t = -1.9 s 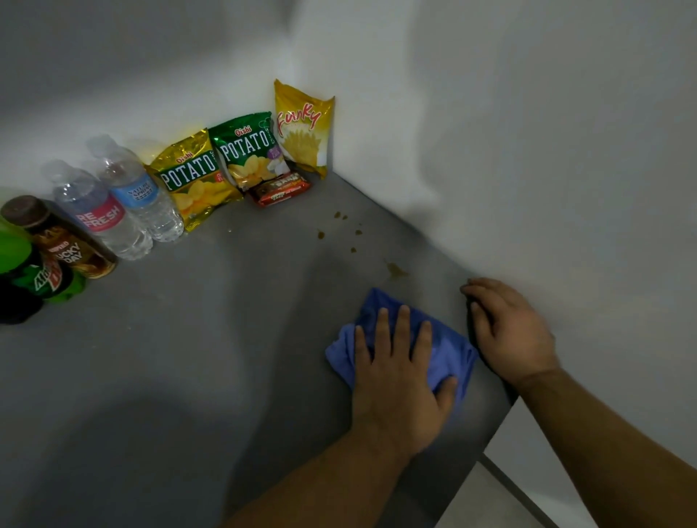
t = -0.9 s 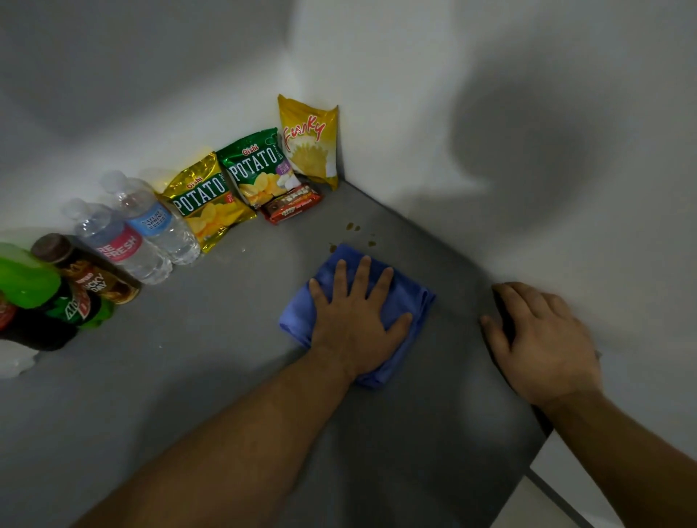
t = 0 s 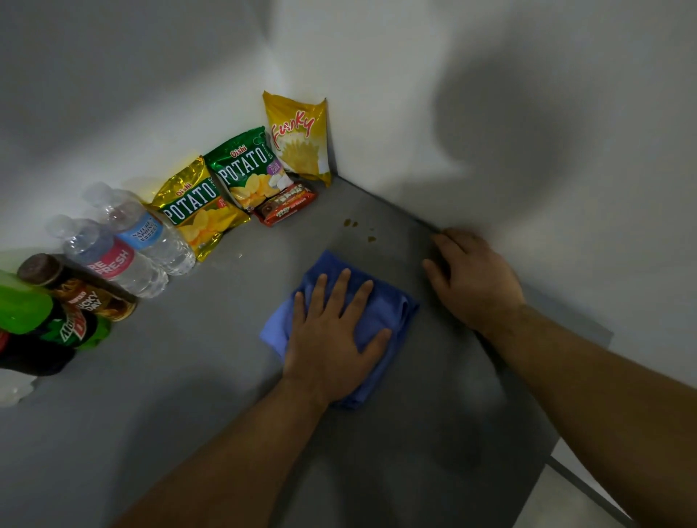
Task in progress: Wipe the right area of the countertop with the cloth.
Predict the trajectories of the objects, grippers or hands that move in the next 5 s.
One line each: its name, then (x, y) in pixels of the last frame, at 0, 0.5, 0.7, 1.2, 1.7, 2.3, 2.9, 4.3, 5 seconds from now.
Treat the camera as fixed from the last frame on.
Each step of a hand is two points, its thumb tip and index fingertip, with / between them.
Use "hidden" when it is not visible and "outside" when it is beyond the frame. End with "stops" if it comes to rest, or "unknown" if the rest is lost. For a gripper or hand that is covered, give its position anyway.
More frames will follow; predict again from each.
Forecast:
blue cloth: (340, 327) (324, 265) (326, 290) (358, 269) (381, 265) (425, 311) (462, 299) (522, 382) outside
left hand: (384, 329)/(367, 281) (368, 265)/(353, 228) (360, 296)/(353, 251) (397, 278)/(391, 237) (430, 271)/(415, 231) (359, 328)/(356, 307) (365, 357)/(360, 332) (363, 370)/(359, 349) outside
right hand: (430, 266)/(443, 242) (438, 263)/(442, 242) (444, 263)/(444, 244) (465, 270)/(457, 250) (539, 321)/(535, 294) (380, 310)/(370, 286) (413, 289)/(423, 256) (474, 375)/(481, 327) outside

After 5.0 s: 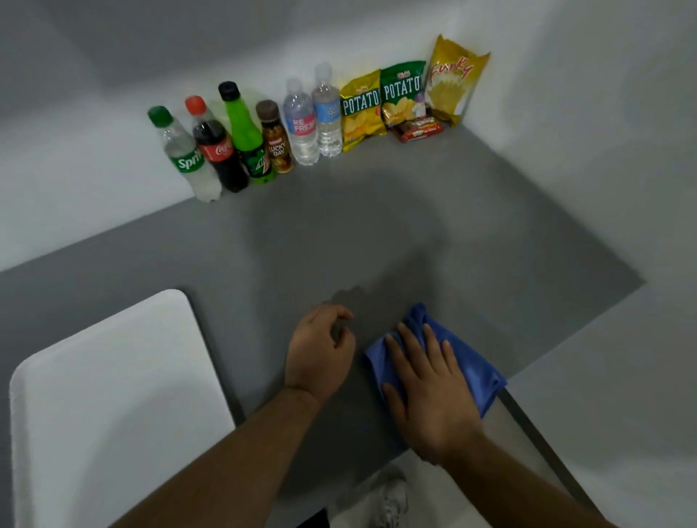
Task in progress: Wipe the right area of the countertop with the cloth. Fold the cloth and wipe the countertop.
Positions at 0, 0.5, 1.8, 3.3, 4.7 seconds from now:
blue cloth: (433, 373) (339, 402) (328, 348) (272, 230) (442, 179)
left hand: (342, 330)/(349, 318) (310, 336)/(316, 318) (283, 331)/(287, 325) (224, 222)/(231, 215) (387, 202)/(386, 188)
right hand: (384, 380)/(392, 334) (313, 400)/(300, 358) (369, 329)/(358, 314) (253, 227)/(250, 205) (432, 167)/(433, 150)

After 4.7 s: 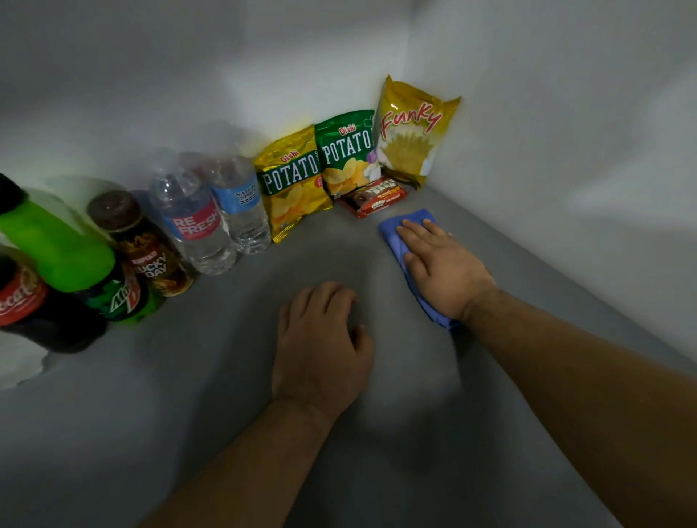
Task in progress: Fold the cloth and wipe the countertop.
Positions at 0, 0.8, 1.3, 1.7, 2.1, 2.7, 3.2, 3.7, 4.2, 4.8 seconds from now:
blue cloth: (425, 267) (497, 265) (647, 379) (660, 434) outside outside outside outside outside hidden
left hand: (357, 328)/(350, 301) (362, 331)/(348, 306) (368, 341)/(353, 317) (424, 437)/(411, 404) outside outside outside outside unknown
right hand: (409, 253)/(402, 226) (485, 254)/(479, 227) (630, 363)/(614, 325) (636, 425)/(615, 376) outside outside outside outside outside unknown

